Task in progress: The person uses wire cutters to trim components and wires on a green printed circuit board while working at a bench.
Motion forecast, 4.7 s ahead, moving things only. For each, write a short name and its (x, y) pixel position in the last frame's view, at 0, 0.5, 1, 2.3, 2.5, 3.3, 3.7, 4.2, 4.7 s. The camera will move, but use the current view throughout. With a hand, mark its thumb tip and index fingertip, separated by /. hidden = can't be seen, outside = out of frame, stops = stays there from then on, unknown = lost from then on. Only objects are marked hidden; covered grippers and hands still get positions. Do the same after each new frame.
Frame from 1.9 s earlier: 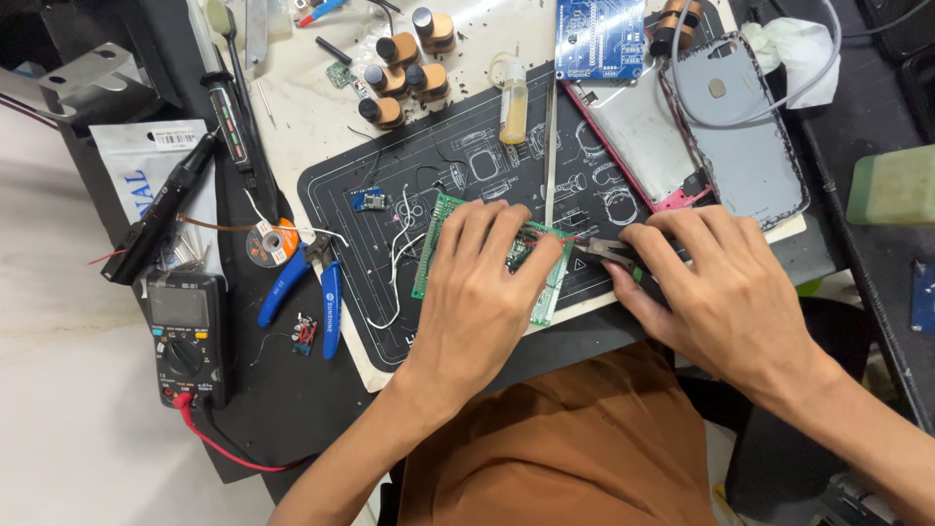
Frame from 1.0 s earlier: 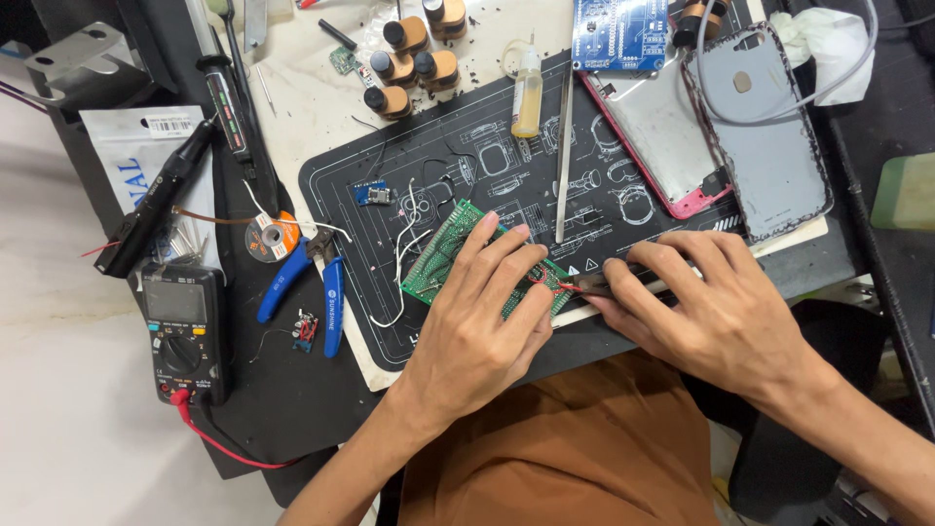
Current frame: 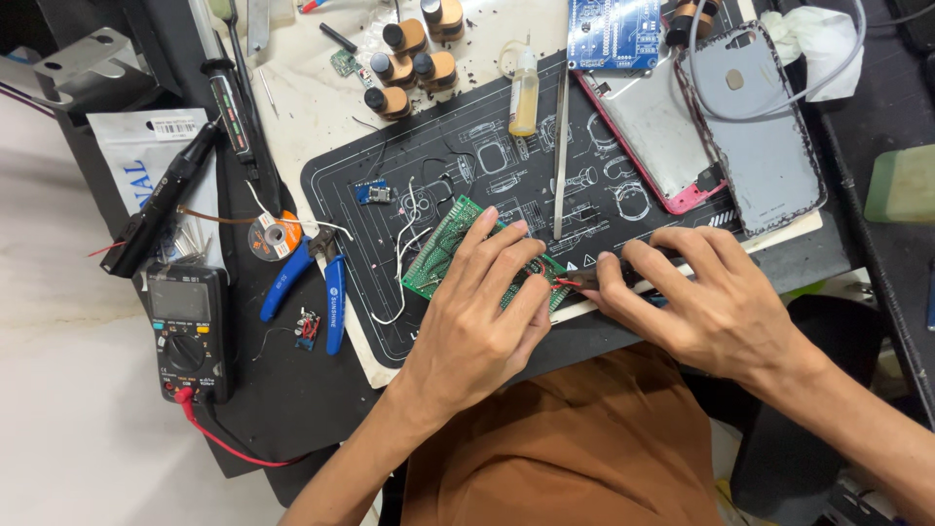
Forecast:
green circuit board: (486, 264) (490, 265) (490, 262) (498, 282) (485, 280) (484, 277) (480, 275) stops
pliers with black and green handles: (609, 282) (638, 256) (616, 281) (593, 327) (614, 320) (597, 268) (592, 274) (584, 285) (582, 285)
short red wire piece: (564, 281) (596, 243) (575, 253) stops
left hand: (538, 301)/(538, 282) (539, 296)/(539, 280) (542, 299)/(548, 271) (497, 259)/(490, 248) (393, 241)/(378, 233) (502, 293)/(520, 254) (515, 294)/(518, 281) (509, 302)/(515, 294) (508, 303)/(514, 296)
right hand: (602, 300)/(605, 263) (623, 280)/(652, 255) (612, 304)/(622, 257) (589, 341)/(585, 305) (619, 336)/(609, 299) (591, 288)/(606, 247) (581, 285)/(596, 251) (572, 296)/(578, 260) (567, 302)/(584, 272)

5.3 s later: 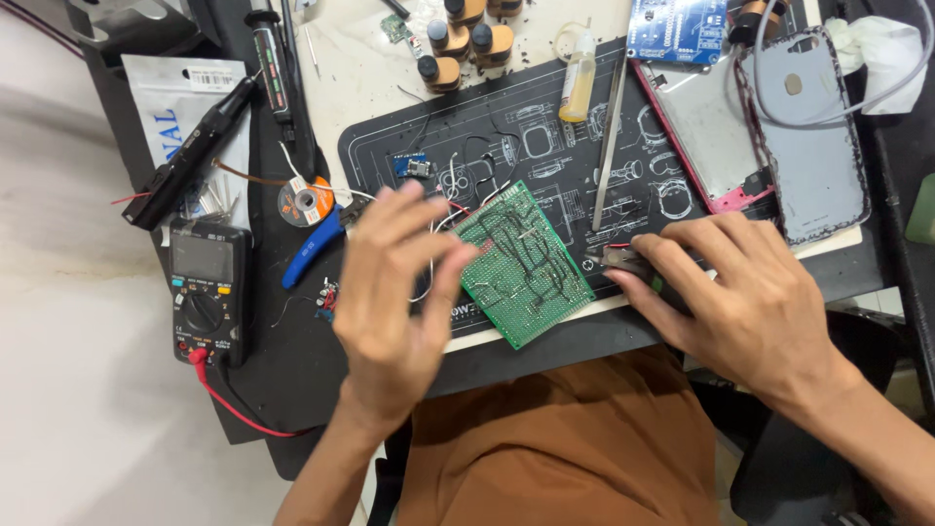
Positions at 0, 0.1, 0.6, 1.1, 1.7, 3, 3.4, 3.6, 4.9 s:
pliers with black and green handles: (643, 266) (634, 279) (617, 314) (614, 312) (617, 315) (623, 290) (604, 286) (599, 284) (593, 286)
left hand: (466, 250)/(447, 236) (442, 221)/(424, 212) (530, 328)/(538, 287) (529, 312)/(540, 283) (533, 308)/(544, 282) (538, 298)/(542, 271) stops
right hand: (624, 285)/(647, 247) (614, 295)/(635, 254) (604, 327)/(618, 289) (604, 327)/(621, 294) (610, 334)/(619, 300) (611, 307)/(632, 271) (590, 298)/(609, 264) (582, 295)/(599, 263) (583, 305)/(598, 276)

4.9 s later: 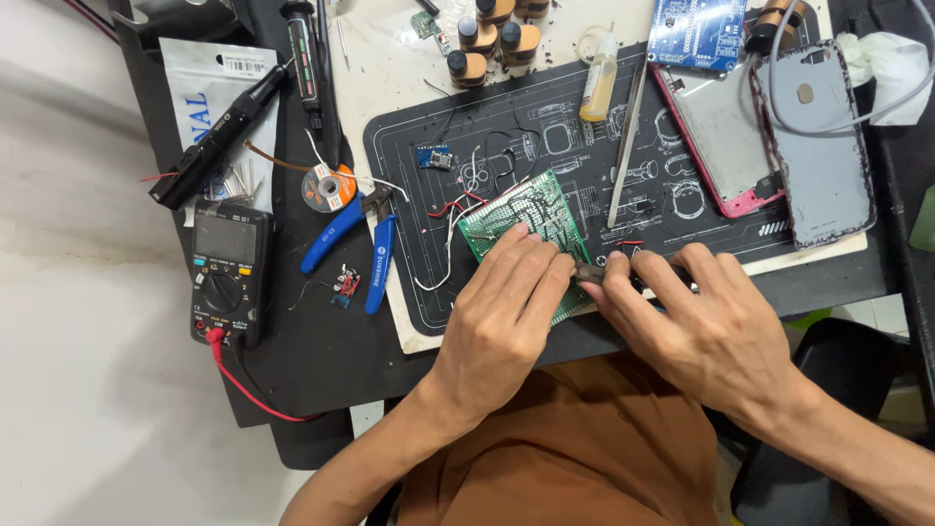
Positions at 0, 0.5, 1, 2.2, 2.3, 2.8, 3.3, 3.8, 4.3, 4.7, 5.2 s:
green circuit board: (532, 248) (533, 249) (537, 251) (534, 261) (534, 261) (533, 261) (550, 269) (560, 278) (563, 280) stops
pliers with black and green handles: (612, 278) (612, 277) (619, 274) (638, 261) (636, 259) (626, 255) (589, 270) (593, 277) (593, 283) (596, 282) (609, 283)
left hand: (554, 286)/(562, 253) (548, 287)/(560, 256) (543, 282)/(561, 254) (468, 227)/(454, 222) (480, 221)/(455, 214) (517, 250)/(549, 213) (517, 280)/(545, 229) (521, 299)/(545, 243) (522, 300)/(549, 244) (520, 303)/(550, 244) (544, 281)/(539, 238)
right hand: (601, 297)/(618, 268) (599, 298)/(627, 273) (597, 290)/(628, 264) (628, 284)/(663, 248) (627, 285)/(661, 244) (619, 278)/(649, 241) (573, 288)/(603, 258) (577, 293)/(614, 270) (583, 302)/(610, 282) (590, 297)/(607, 266) (591, 301)/(628, 279)

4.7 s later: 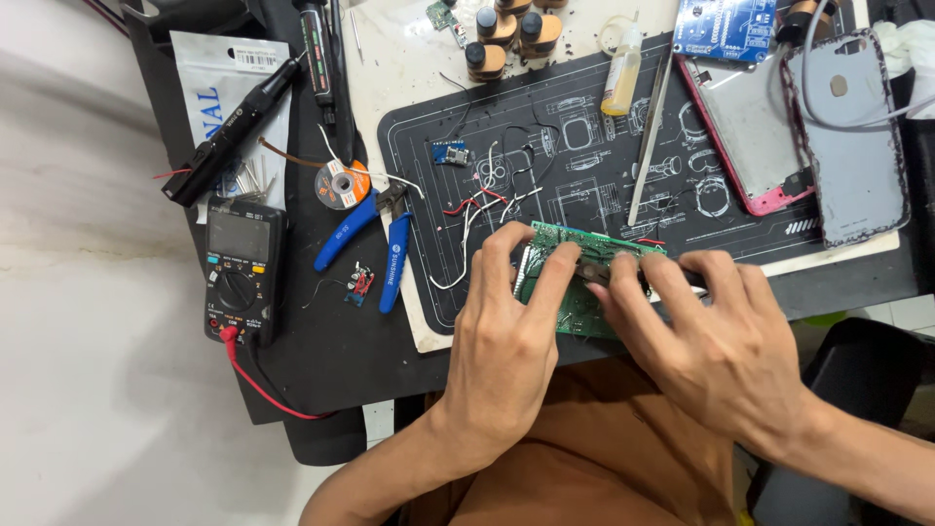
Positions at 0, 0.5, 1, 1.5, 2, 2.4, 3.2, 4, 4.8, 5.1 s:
green circuit board: (584, 281) (584, 281) (572, 286) (586, 301) (585, 285) (581, 287) (590, 298) (600, 306) (606, 287) (611, 293)
pliers with black and green handles: (614, 281) (626, 282) (628, 282) (642, 296) (690, 231) (645, 264) (654, 276) (651, 272) (663, 350) (669, 345)
left hand: (535, 301)/(567, 242) (560, 279)/(556, 235) (554, 344)/(552, 210) (567, 359)/(568, 232) (557, 340)/(554, 216) (561, 350)/(553, 215) (573, 366)/(567, 225) (587, 372)/(587, 230) (589, 356)/(588, 210) (591, 365)/(604, 214)
right hand: (607, 296)/(626, 264) (608, 300)/(645, 277) (596, 281)/(625, 310) (606, 299)/(649, 310) (674, 247)/(691, 268) (653, 294)/(673, 249) (659, 317)/(676, 259) (707, 301)/(693, 256) (632, 362)/(655, 365) (629, 353)/(658, 361)

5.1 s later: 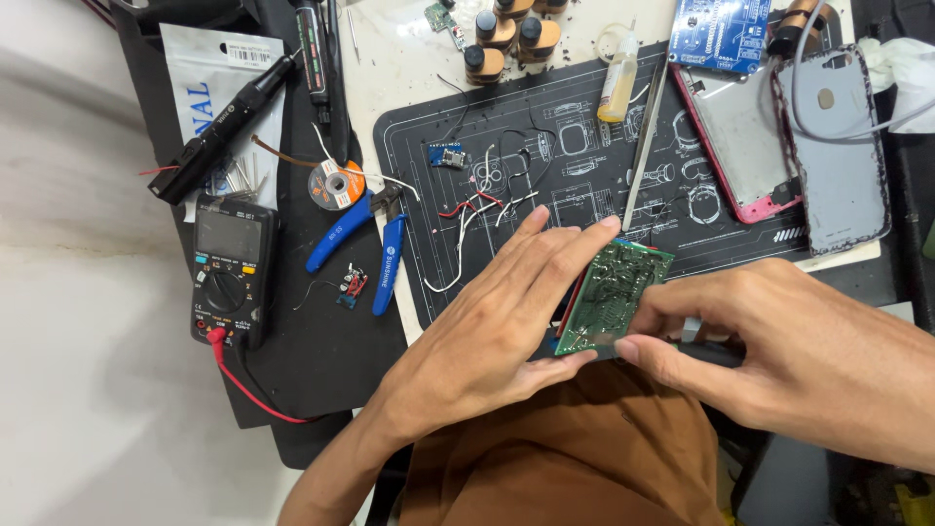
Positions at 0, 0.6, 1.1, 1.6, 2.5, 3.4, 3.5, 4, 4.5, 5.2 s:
green circuit board: (614, 298) (617, 300) (613, 296) (620, 300) (613, 295) (593, 284) (594, 286) (597, 287) (584, 275) (590, 295)
pliers with black and green handles: (668, 349) (665, 351) (669, 341) (675, 345) (691, 309) (653, 329) (652, 329) (652, 333) (689, 265) (672, 294)
left hand: (592, 369)/(609, 220) (600, 371)/(617, 216) (603, 366)/(607, 207) (610, 377)/(627, 212) (608, 364)/(608, 209) (579, 350)/(575, 208) (581, 350)/(577, 208) (587, 352)/(580, 206) (566, 340)/(543, 206) (577, 355)/(580, 228)
right hand: (629, 358)/(657, 365) (629, 359)/(675, 364) (644, 354)/(689, 353) (662, 363)/(679, 347) (678, 330)/(712, 319) (626, 348)/(647, 304) (627, 348)/(641, 299) (632, 360)/(662, 320) (656, 281)/(698, 256) (607, 310)/(652, 311)

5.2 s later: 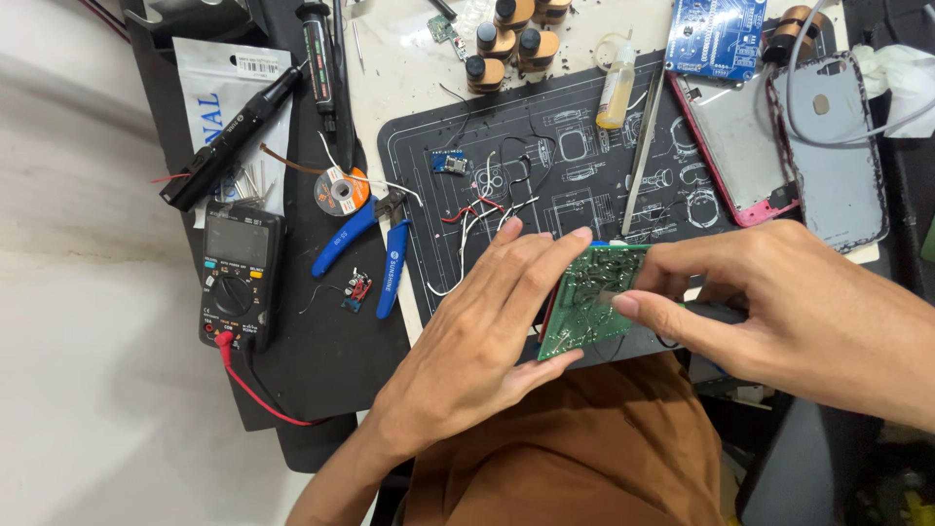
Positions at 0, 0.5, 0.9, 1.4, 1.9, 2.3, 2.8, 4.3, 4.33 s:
green circuit board: (592, 300) (609, 304) (596, 288) (602, 293) (611, 298) (610, 299) (614, 303) (590, 284) (593, 283)
pliers with black and green handles: (672, 300) (679, 307) (693, 298) (671, 349) (676, 351) (677, 350) (676, 351) (668, 320) (668, 319)
left hand: (578, 359)/(582, 234) (593, 364)/(606, 240) (585, 348)/(569, 211) (589, 357)/(582, 215) (597, 362)/(601, 217) (598, 361)/(602, 218) (604, 360)/(614, 219) (566, 341)/(562, 276) (566, 342)/(564, 278)
right hand: (608, 315)/(652, 316) (642, 321)/(690, 325) (654, 318)/(689, 313) (615, 360)/(641, 346) (630, 360)/(668, 368) (631, 357)/(671, 364) (633, 360)/(669, 359) (643, 285)/(650, 327) (645, 287)/(652, 329)

